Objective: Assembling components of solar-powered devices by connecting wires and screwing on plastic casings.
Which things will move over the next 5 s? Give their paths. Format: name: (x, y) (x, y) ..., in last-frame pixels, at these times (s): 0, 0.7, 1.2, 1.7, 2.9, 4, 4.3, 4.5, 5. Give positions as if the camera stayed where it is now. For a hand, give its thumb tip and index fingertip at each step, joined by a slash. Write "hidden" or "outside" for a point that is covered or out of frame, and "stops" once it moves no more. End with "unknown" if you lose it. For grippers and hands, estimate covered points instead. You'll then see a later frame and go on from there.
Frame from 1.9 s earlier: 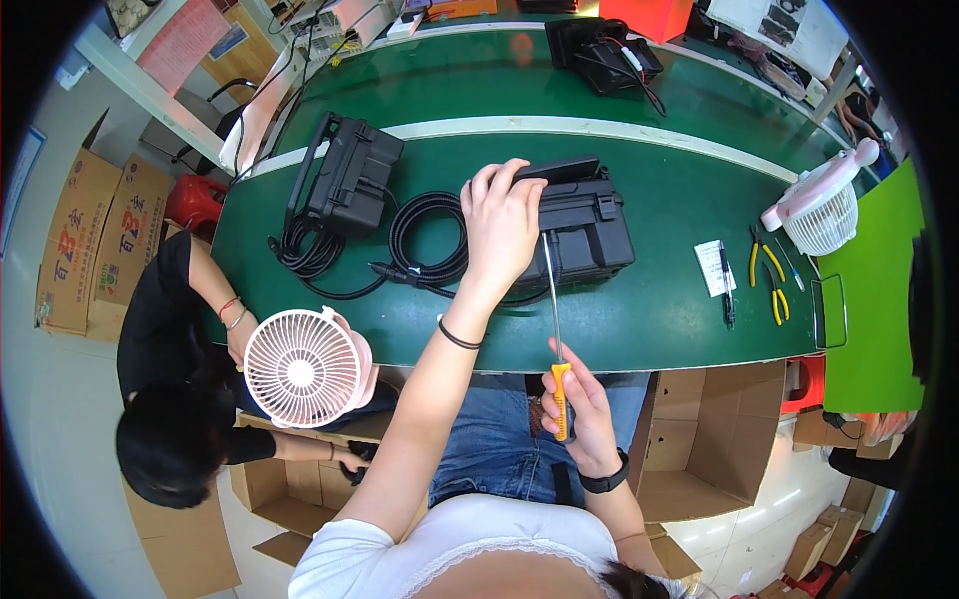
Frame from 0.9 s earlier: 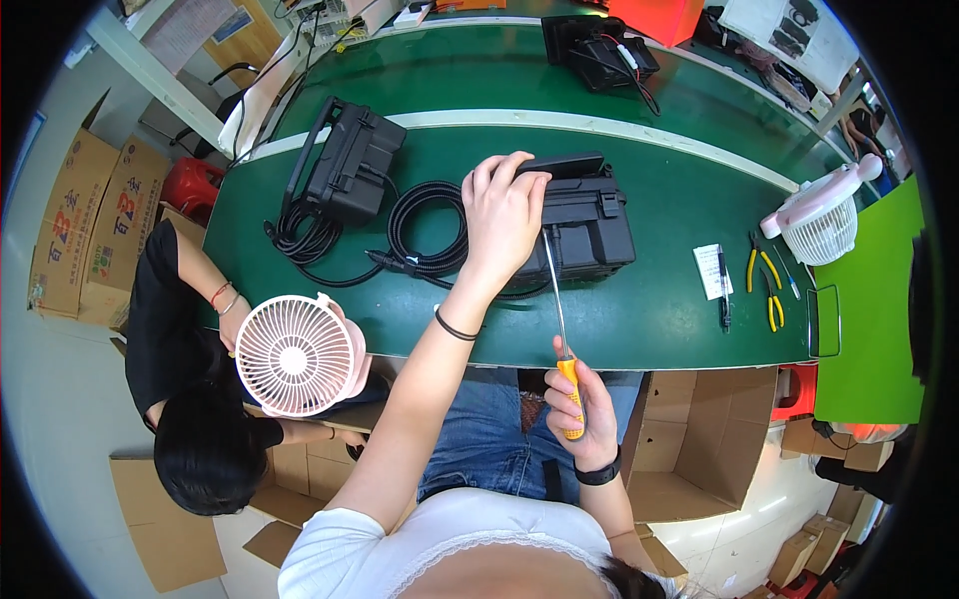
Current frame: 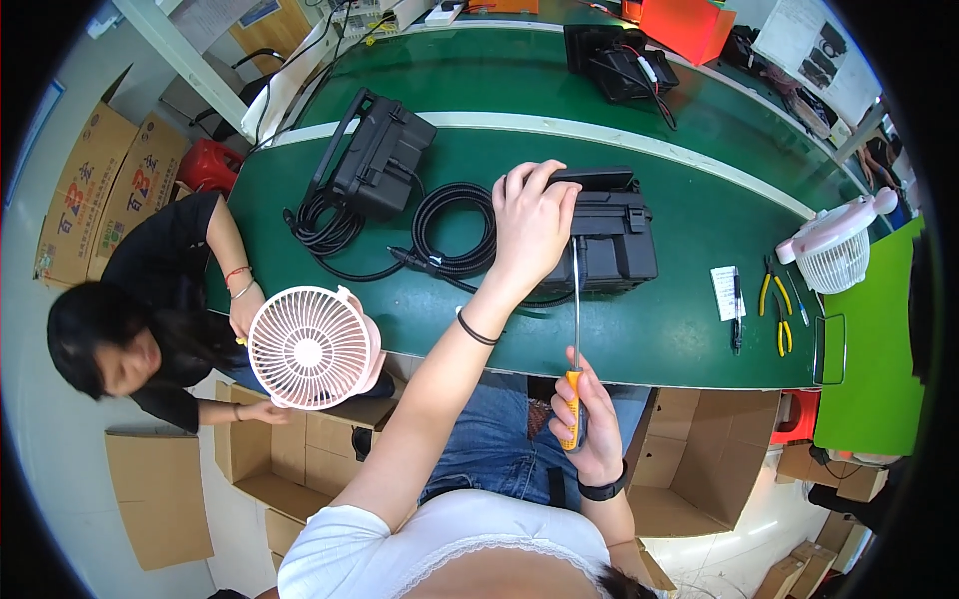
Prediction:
yellow-handled screwdriver: (575, 362) (580, 364) (708, 374) (696, 280) stops
black solar-panel case: (593, 234) (597, 231) (592, 232) (603, 291) (626, 303) (581, 312) (568, 299) (515, 229) (368, 165)
coiled black cable: (454, 231) (454, 231) (454, 231) (454, 231) (473, 296) (528, 279) (508, 274) (450, 223) (321, 190)
left hand: (574, 194)/(572, 188) (571, 190)/(571, 186) (571, 192)/(570, 188) (601, 355)/(615, 347) (446, 301)/(396, 268) (581, 416)/(613, 382) (578, 367)/(610, 340) (543, 283)/(566, 246) (410, 185)/(404, 139)
right hand: (588, 372)/(568, 347) (594, 367)/(570, 343) (700, 399)/(696, 349) (679, 315)/(695, 286) (710, 356)/(717, 310) (671, 363)/(674, 302) (667, 328)/(673, 275) (613, 288)/(661, 252) (641, 316)/(649, 294)

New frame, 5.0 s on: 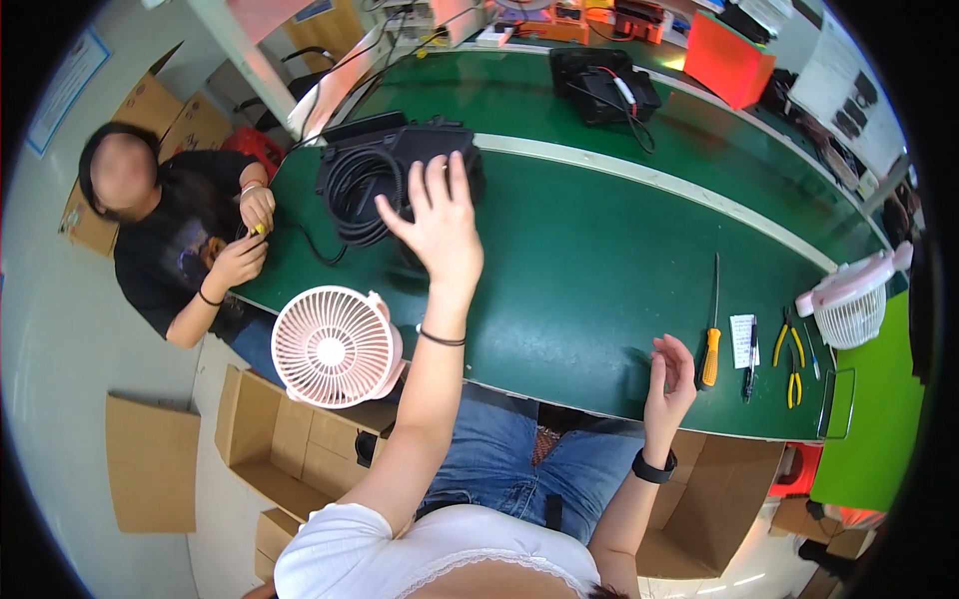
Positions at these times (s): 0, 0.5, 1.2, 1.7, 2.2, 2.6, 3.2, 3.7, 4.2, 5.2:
black solar-panel case: (602, 85) (602, 85) (602, 85) (616, 157) (595, 265) (593, 271) (605, 298) (623, 317) stops
coiled black cable: (364, 195) (356, 254) stops
coiled black cable: hidden hidden hidden (619, 141) (604, 249) (604, 249) (604, 249) (578, 272) (496, 282) (496, 282)
red wire with white connector: (625, 91) (625, 91) (625, 91) (632, 188) (618, 381) (618, 381) (618, 381) (618, 381) (618, 381) (628, 388)
left hand: (451, 202)/(450, 157) (608, 206)/(621, 171) (613, 169)/(596, 163) (605, 296)/(578, 295) (527, 421)/(535, 422) (499, 274)/(499, 250) (581, 331)/(593, 258) (485, 279)/(475, 289) (464, 332)/(430, 293) (577, 396)/(601, 393)
right hand: (657, 356)/(668, 334) (641, 369)/(643, 357) (656, 381)/(660, 365) (668, 375)/(669, 361) (700, 367)/(701, 322) (675, 291)/(672, 284) (650, 364)/(668, 355) (670, 389)/(691, 382) (676, 389)/(691, 376) (676, 386)/(689, 371)

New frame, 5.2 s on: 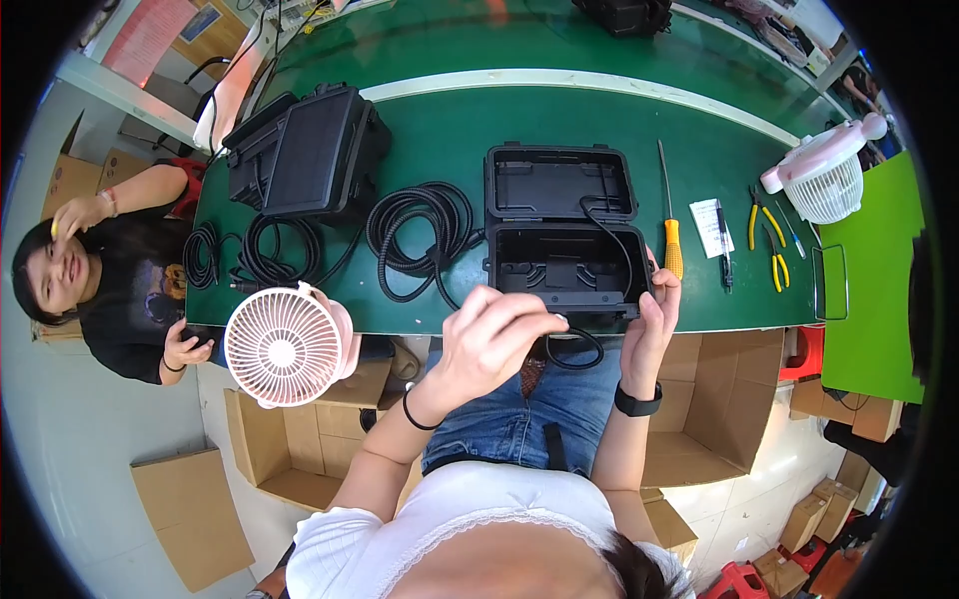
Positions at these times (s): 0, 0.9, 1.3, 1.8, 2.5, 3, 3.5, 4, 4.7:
red wire with white connector: (557, 322) (575, 263) (533, 225) (541, 254) (574, 242) (544, 270) (568, 286) (513, 297) (513, 297)
left hand: (535, 328)/(557, 320) (540, 263)/(547, 242) (499, 238)/(506, 242) (519, 287)/(522, 259) (553, 287)/(571, 240) (558, 304)/(552, 285) (561, 299)/(556, 283) (502, 317)/(499, 297) (523, 320)/(511, 281)
right hand: (644, 293)/(656, 272) (624, 295)/(637, 284) (625, 297)/(634, 293) (624, 300)/(633, 295) (612, 285)/(607, 256) (663, 204)/(654, 194) (614, 174)/(614, 139) (628, 179)/(635, 141) (648, 233)/(639, 218)

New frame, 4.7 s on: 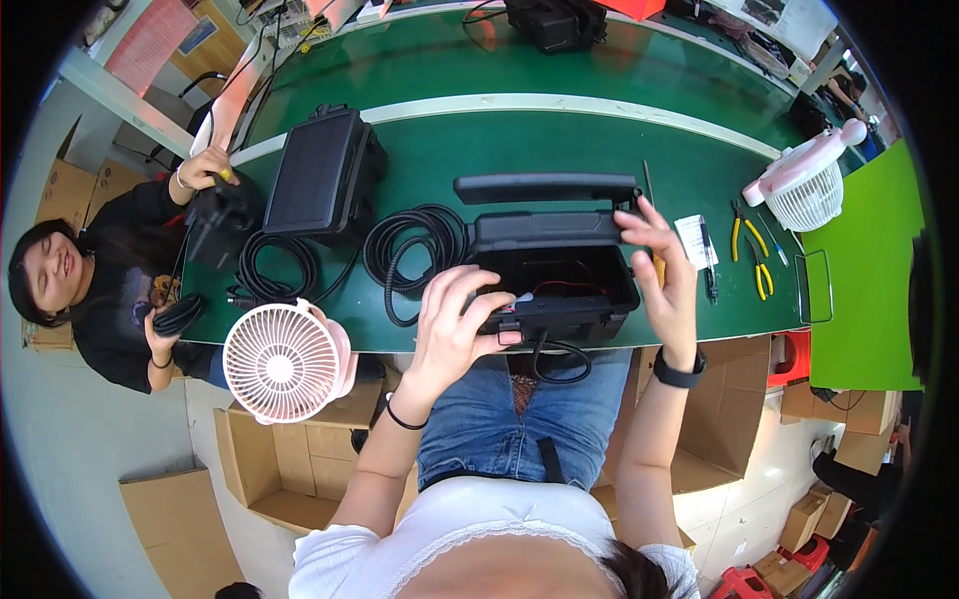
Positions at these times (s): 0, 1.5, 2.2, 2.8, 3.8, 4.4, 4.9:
black solar-panel case: (551, 262) (548, 262) (547, 269) (552, 272) (523, 292) (519, 290) (522, 276)
left hand: (516, 336)/(504, 298) (499, 367)/(493, 366) (496, 370)/(488, 374) (501, 379)/(490, 378) (469, 326)/(449, 325) (477, 309)/(460, 304) (482, 338)/(465, 336)
right hand: (635, 248)/(626, 234) (642, 205)/(624, 191) (641, 201)/(627, 186) (648, 211)/(635, 192) (551, 382)/(598, 267) (568, 334)/(587, 285) (615, 242)/(590, 225)

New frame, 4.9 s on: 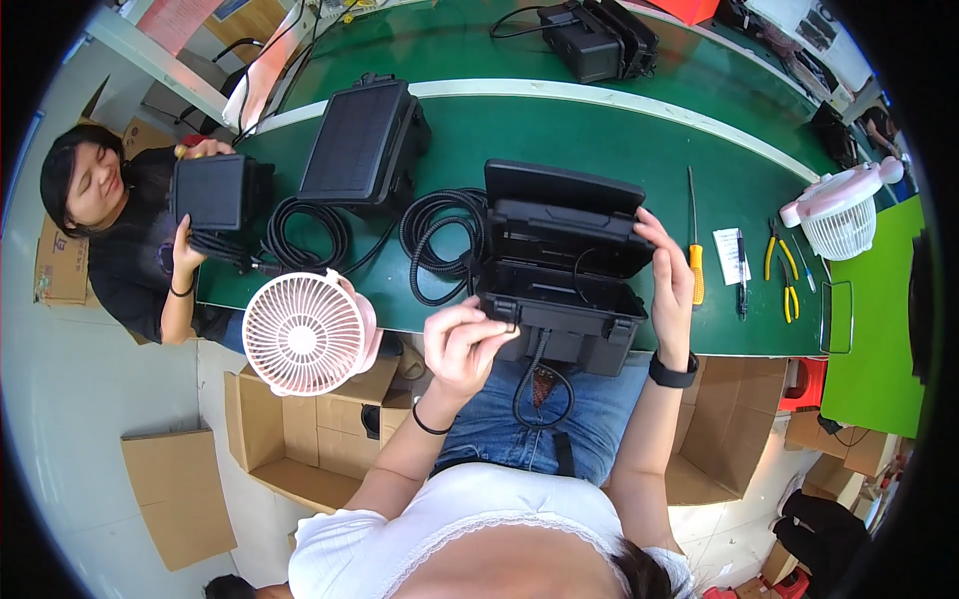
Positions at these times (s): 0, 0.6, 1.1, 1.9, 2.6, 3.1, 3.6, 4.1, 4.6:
black solar-panel case: (563, 270) (568, 258) (562, 261) (567, 257) (560, 251) (561, 249) (566, 244) (569, 237) (574, 263)
black solar-panel case: (596, 40) (596, 40) (596, 40) (596, 40) (596, 40) (596, 40) (596, 40) (596, 40) (550, 25)
left hand: (515, 327)/(499, 324) (526, 337)/(507, 336) (533, 309)/(508, 309) (528, 303)/(495, 273) (525, 302)/(498, 269) (524, 290)/(482, 218) (523, 271)/(476, 195) (523, 231)/(508, 177) (529, 78)/(530, 32)
right hand: (659, 246)/(635, 225) (662, 195)/(638, 179) (676, 257)/(635, 229) unknown

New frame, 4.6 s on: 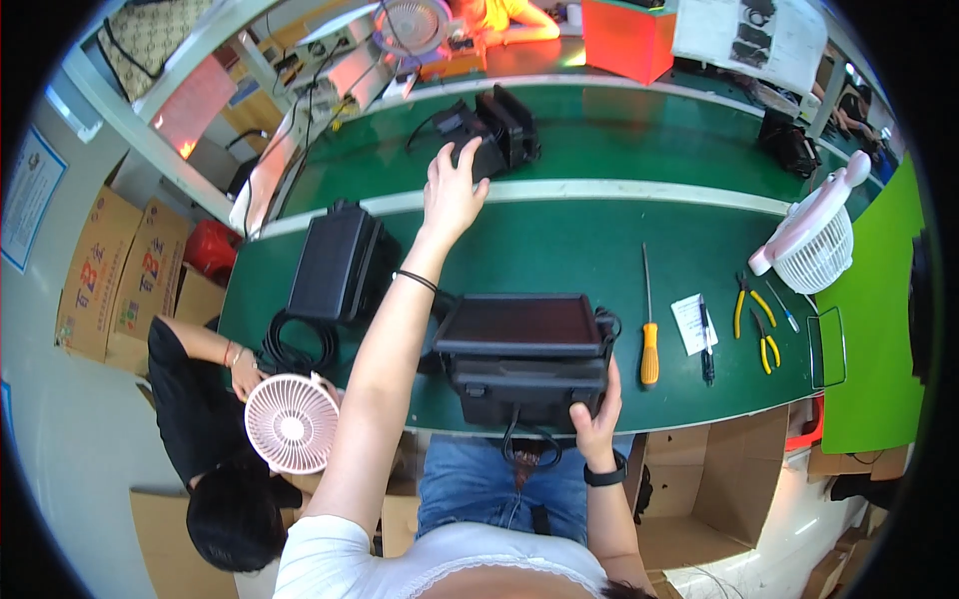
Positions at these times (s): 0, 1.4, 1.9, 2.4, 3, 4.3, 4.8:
yellow-handled screwdriver: (649, 323) (649, 323) (649, 323) (648, 322) (608, 443) (563, 465) (558, 466)
black solar-panel case: (526, 359) (517, 355) (508, 375) (513, 363) (519, 359) stops
black solar-panel case: (487, 133) (538, 210) (539, 236) stops
left hand: (481, 184)/(475, 140) (474, 235)/(501, 214) (520, 394)/(544, 318) (533, 373)/(542, 320) (486, 333)/(488, 323) stops
right hand: (569, 406)/(603, 348) (564, 393)/(596, 335) (556, 384)/(579, 339) (627, 355)/(640, 335) (605, 472)/(624, 454) (570, 489)/(570, 485) (563, 497)/(569, 481)

